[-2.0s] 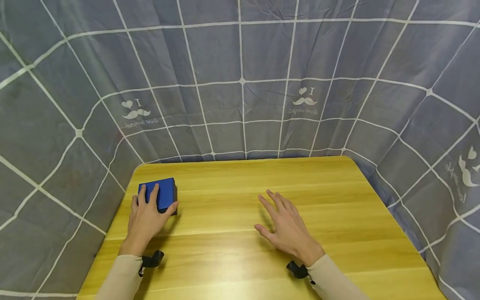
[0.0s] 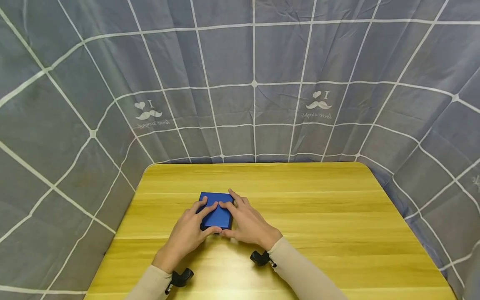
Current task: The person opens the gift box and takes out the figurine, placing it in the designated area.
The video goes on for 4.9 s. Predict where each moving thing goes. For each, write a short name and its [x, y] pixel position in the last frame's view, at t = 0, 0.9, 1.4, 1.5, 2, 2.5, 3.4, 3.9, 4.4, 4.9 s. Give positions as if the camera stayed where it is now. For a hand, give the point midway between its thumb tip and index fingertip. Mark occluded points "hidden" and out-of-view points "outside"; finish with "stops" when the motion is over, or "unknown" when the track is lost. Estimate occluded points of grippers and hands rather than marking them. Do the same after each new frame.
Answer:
blue gift box lid: [216, 210] [236, 213] [243, 215] [244, 215] [250, 218] [255, 218] [259, 219] [259, 219] [259, 218] [258, 214]
dark blue gift box base: [219, 229] [245, 235] [248, 236] [249, 237] [255, 244] [265, 249] [270, 243] stops
left hand: [215, 216] [235, 219] [239, 221] [240, 222] [246, 224] [251, 225] [247, 220] [246, 221] [246, 219] [246, 217]
right hand: [216, 218] [239, 221] [246, 222] [247, 223] [253, 226] [259, 227] [265, 224] [265, 224] [265, 223] [265, 219]

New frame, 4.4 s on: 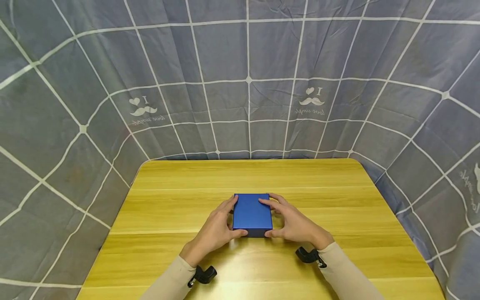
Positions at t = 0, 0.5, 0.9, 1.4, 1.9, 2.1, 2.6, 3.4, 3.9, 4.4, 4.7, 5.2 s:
blue gift box lid: [252, 212] [252, 208] [252, 202] [243, 191] [225, 187] [215, 187] [199, 188] [195, 197] stops
left hand: [240, 213] [240, 211] [240, 205] [225, 187] [207, 184] [199, 183] [184, 186] [177, 204] [178, 208] [188, 205] [201, 205] [222, 209]
right hand: [258, 217] [258, 213] [259, 207] [253, 187] [238, 186] [230, 188] [214, 194] [202, 209] [201, 213] [201, 211] [207, 211] [226, 209]

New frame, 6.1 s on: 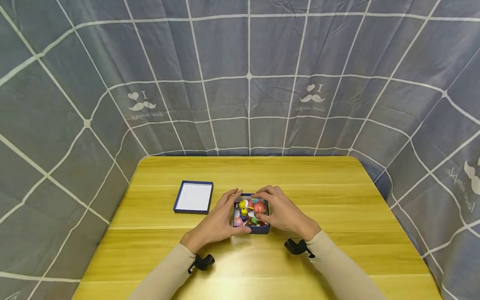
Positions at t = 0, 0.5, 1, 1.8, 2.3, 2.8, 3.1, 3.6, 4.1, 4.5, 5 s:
pink pig figurine with green base: [259, 208] [259, 208] [259, 207] [258, 209] [258, 209] [259, 207] [259, 206] [260, 205] [260, 201] [262, 196] [264, 191]
right hand: [252, 207] [254, 212] [254, 211] [252, 211] [253, 210] [254, 209] [255, 207] [256, 206] [255, 203] [257, 198] [259, 193]

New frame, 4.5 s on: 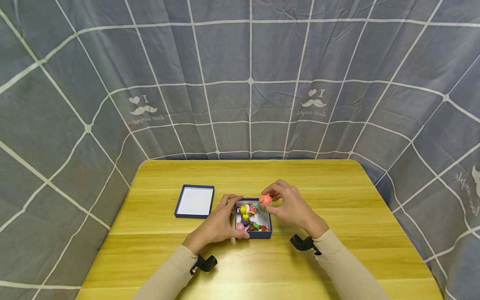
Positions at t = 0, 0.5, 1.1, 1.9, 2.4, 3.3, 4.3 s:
pink pig figurine with green base: [265, 201] [266, 196] [273, 191] [278, 188] stops
right hand: [260, 203] [262, 197] [269, 191] [276, 188] stops

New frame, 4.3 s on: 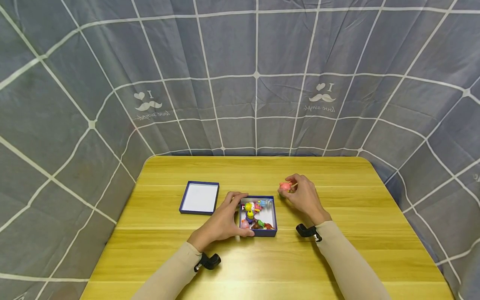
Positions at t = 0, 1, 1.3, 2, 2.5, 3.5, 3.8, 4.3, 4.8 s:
right hand: [281, 186] [281, 184] [277, 186] [267, 194] [259, 200] [247, 214] stops

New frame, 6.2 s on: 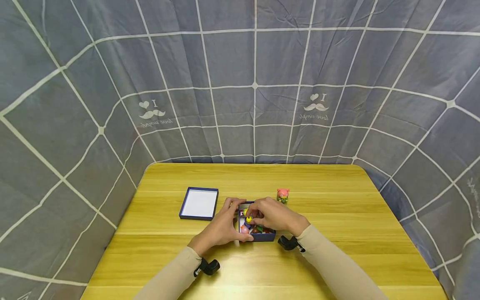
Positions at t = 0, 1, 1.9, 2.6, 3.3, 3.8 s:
yellow-headed figurine with blue body: [249, 221] [249, 220] [250, 216] [253, 207] [261, 200] [268, 199]
right hand: [246, 221] [247, 220] [248, 215] [252, 208] [258, 202] [265, 200]

